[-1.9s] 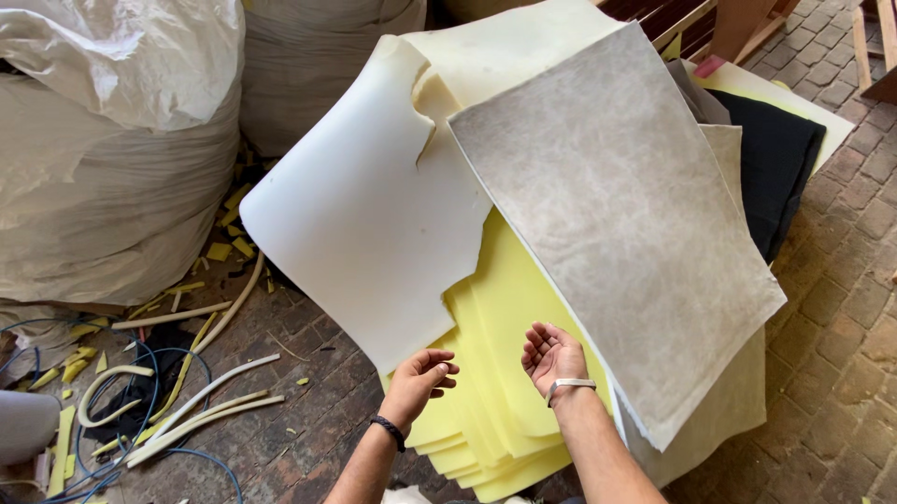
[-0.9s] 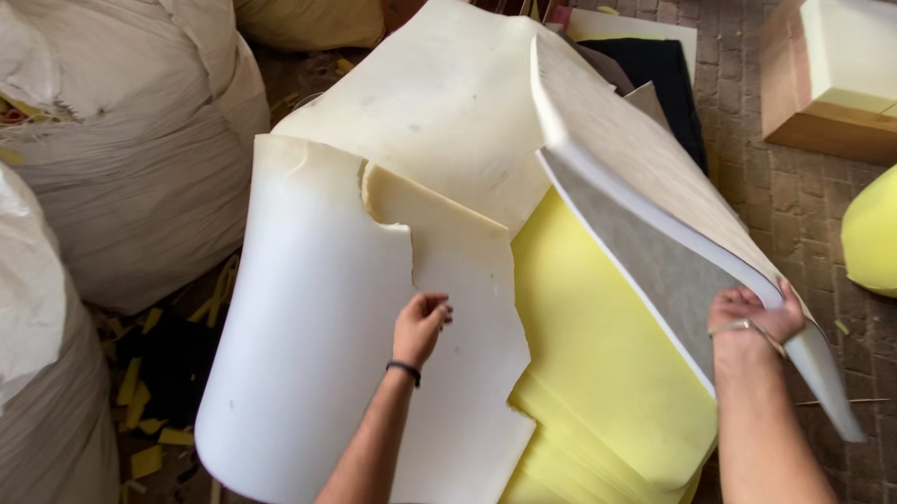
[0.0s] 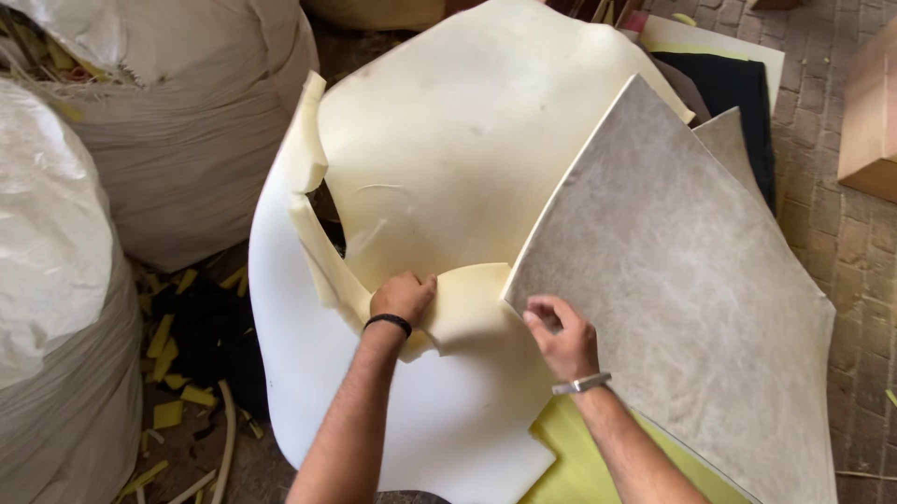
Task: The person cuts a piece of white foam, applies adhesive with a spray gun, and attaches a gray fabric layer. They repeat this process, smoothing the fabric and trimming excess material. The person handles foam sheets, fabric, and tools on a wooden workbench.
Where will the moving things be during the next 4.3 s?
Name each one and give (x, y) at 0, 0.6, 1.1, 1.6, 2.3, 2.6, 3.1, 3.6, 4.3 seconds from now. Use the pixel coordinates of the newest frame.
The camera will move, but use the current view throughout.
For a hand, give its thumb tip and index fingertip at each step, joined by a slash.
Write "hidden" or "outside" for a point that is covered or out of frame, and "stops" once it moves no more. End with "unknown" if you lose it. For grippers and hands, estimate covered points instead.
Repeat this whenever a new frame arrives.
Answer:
gray fabric-covered foam panel: (680, 287) (697, 307) (711, 380) (644, 352) hidden hidden hidden hidden hidden
white notched foam sheet: (399, 378) (413, 444) (413, 444) (413, 444) (413, 444) hidden hidden hidden hidden
cream rectangular foam sheet: (462, 140) (470, 157) (507, 121) (183, 194) outside outside outside outside outside
left hand: (431, 278)/(414, 284) (395, 232)/(380, 247) outside outside unknown
right hand: (531, 318)/(534, 306) (573, 324)/(579, 314) (622, 384)/(640, 379) (509, 345)/(498, 339) outside outside outside outside outside

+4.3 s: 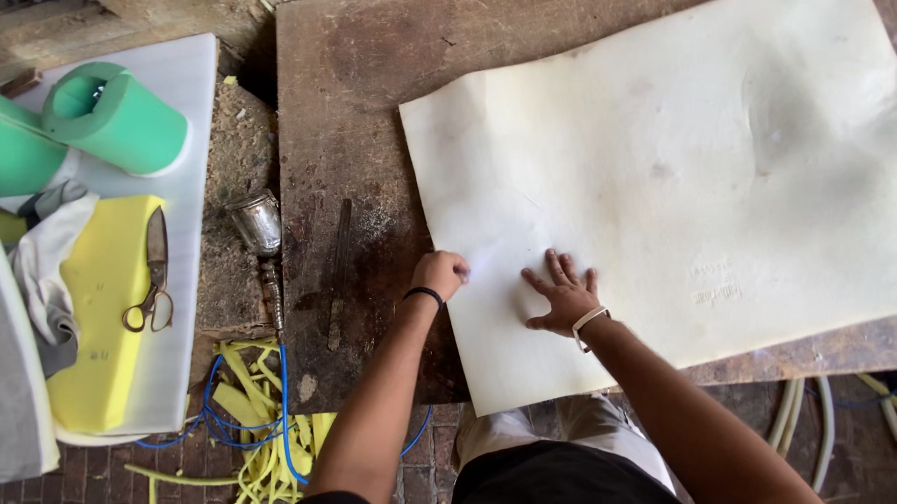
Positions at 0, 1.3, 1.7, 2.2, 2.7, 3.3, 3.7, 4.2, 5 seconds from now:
cream rectangular foam sheet: (666, 196) (666, 196) (593, 195) (625, 166) (609, 142) (549, 145) (536, 219) (623, 206) (568, 197)
white fibrous scrap: (472, 260) (555, 328) (842, 405) outside hidden hidden hidden hidden hidden
left hand: (467, 276)/(470, 273) (544, 322)/(546, 312) (692, 370)/(682, 335) (633, 288)/(648, 281) (484, 242)/(506, 234) (612, 275)/(603, 277) (494, 351)/(481, 344) (515, 272)/(478, 248) (426, 258)/(398, 238)
right hand: (529, 327)/(524, 269) (552, 342)/(554, 296) (858, 423)/(858, 411) (870, 392)/(857, 383) outside/(854, 305) (765, 288)/(755, 282) (796, 263)/(786, 260) (855, 337)/(856, 331) (662, 347)/(671, 346)

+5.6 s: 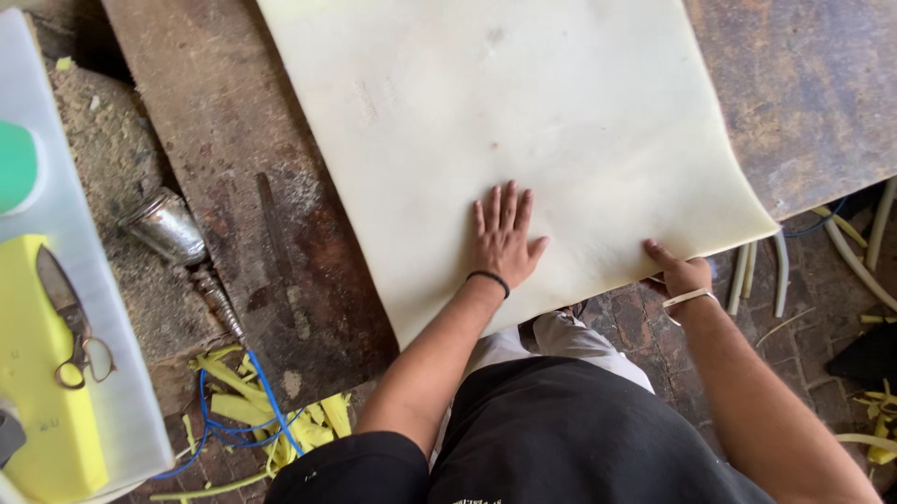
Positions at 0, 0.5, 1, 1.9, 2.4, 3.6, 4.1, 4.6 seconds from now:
cream rectangular foam sheet: (512, 126) (529, 154) (501, 140) (501, 103) stops
thin white foam sliver: outside outside outside outside outside (646, 122) hidden hidden
left hand: (542, 235)/(525, 186) (559, 271)/(532, 233) (561, 310)/(529, 275) (485, 149)/(461, 107) (374, 23)/outside (538, 233)/(507, 194) (570, 371)/(510, 358) outside
right hand: (650, 241)/(655, 250) (668, 250)/(671, 261) (658, 287)/(650, 283) (514, 175)/(521, 125) (439, 28)/outside (606, 168)/(635, 119) (571, 276)/(553, 282) outside

